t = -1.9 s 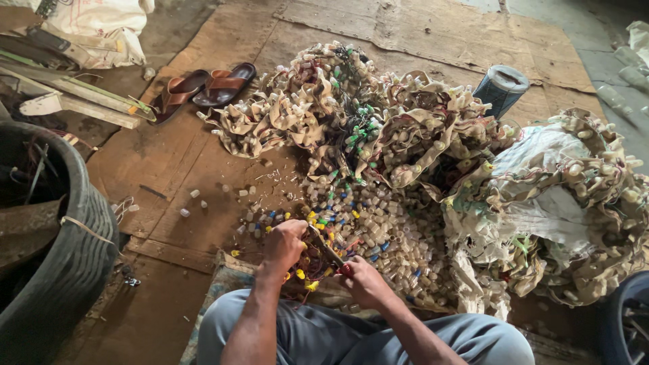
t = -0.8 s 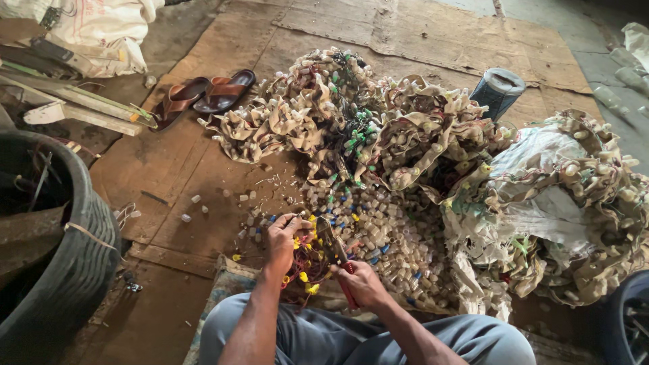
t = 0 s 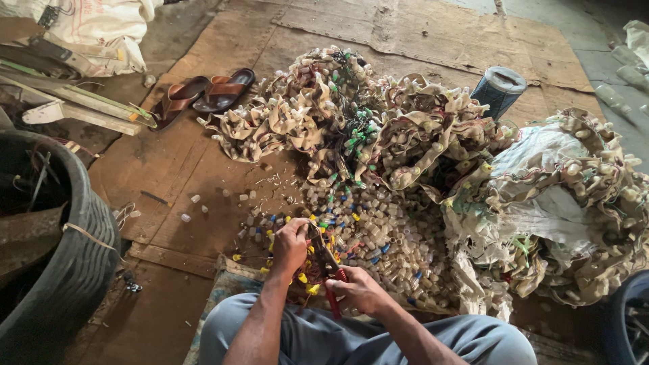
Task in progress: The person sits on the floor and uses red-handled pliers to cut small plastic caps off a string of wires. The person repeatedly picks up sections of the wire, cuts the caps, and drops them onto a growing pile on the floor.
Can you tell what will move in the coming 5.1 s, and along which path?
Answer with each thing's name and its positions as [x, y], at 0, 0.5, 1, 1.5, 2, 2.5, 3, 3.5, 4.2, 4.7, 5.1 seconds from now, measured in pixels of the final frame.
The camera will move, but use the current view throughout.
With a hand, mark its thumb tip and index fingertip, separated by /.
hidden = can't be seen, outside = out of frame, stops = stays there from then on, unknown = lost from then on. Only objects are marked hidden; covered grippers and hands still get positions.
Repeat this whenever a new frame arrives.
red-handled pliers: [329, 267] [336, 270] [353, 251] [375, 241] [477, 221] [377, 257] [360, 281] stops
bundle of red wires with yellow caps: [305, 266] [307, 264] [312, 257] [300, 256] [305, 254] [271, 236] [303, 253] stops
left hand: [305, 223]/[308, 220] [304, 233]/[311, 225] [306, 224]/[309, 220] [246, 218]/[247, 214] [273, 228]/[267, 229] [297, 232]/[303, 212] [336, 253]/[343, 245] [331, 257]/[340, 244] [335, 251]/[341, 244] [330, 254]/[335, 248] [332, 255]/[336, 236]
right hand: [330, 282]/[329, 283] [337, 284]/[339, 286] [344, 254]/[346, 269] [382, 246]/[379, 249] [466, 223]/[465, 227] [362, 261]/[376, 273] [353, 244]/[350, 247] [354, 244]/[351, 249] [356, 246]/[357, 236] [344, 252]/[342, 247] [352, 247]/[349, 244]

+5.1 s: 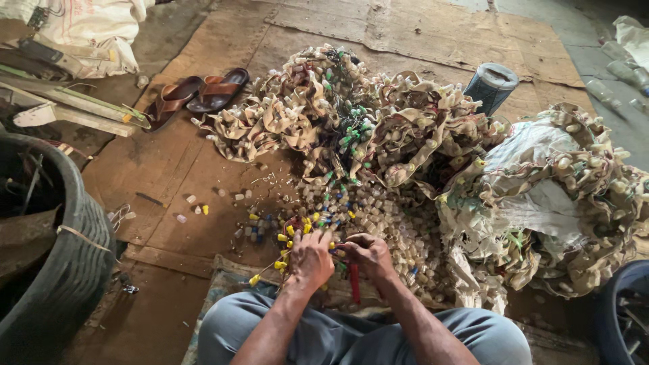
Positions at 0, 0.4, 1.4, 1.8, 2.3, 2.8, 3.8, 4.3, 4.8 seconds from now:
red-handled pliers: [355, 276] [355, 276] [340, 259] [339, 259] [338, 251] [365, 240] [363, 277] stops
left hand: [329, 252]/[332, 233] [331, 238]/[330, 233] [308, 221]/[308, 217] [309, 224]/[308, 220] [310, 226]/[310, 225] [311, 225]/[307, 217] [333, 257]/[337, 254] [331, 255]/[336, 250] [332, 252]/[333, 255]
right hand: [348, 244]/[346, 241] [372, 262]/[374, 251] [352, 285]/[343, 271] [354, 283]/[345, 271] [342, 270]/[348, 265] [359, 242]/[359, 249] [348, 250]/[347, 250] [350, 247]/[348, 250] [374, 241]/[372, 230]

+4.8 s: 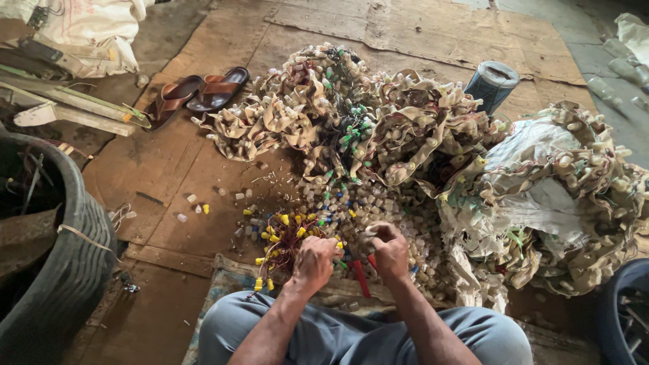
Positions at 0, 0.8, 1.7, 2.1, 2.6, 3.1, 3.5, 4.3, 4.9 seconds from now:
red-handled pliers: [362, 267] [362, 267] [340, 251] [334, 257] [337, 252] [372, 237] [370, 245] hidden hidden
bundle of red wires with yellow caps: [290, 243] [290, 244] [289, 249] [289, 249] [290, 248] [304, 246] [302, 243] [386, 217] [342, 241]
left hand: [331, 250]/[333, 253] [340, 249]/[340, 244] [300, 216]/[299, 214] [303, 217]/[302, 214] [307, 220]/[305, 216] [292, 213]/[291, 205] [295, 250]/[273, 223] [351, 172]/[362, 190] [328, 231]/[328, 227]
right hand: [373, 239]/[371, 228] [358, 238]/[352, 243] [351, 281]/[340, 267] [347, 285]/[341, 274] [336, 269]/[341, 264] [364, 243]/[369, 254] [367, 259]/[366, 261] [400, 221]/[399, 206] [358, 236]/[355, 226]

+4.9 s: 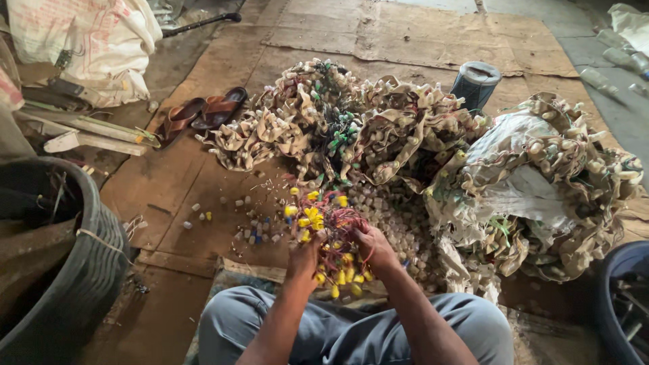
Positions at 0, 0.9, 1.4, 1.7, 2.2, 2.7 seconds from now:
bundle of red wires with yellow caps: [331, 239] [324, 226] [355, 222] [356, 232] [348, 235] [327, 252]
left hand: [318, 230]/[319, 228] [306, 226]/[316, 225] [282, 252]/[288, 243] [290, 250]/[313, 242] [298, 225]/[328, 223] [312, 247]/[307, 232]
right hand: [343, 232]/[342, 224] [343, 244]/[337, 213] [378, 219]/[350, 215] [371, 222]/[342, 222] [366, 227]/[339, 225] [345, 245]/[338, 231]

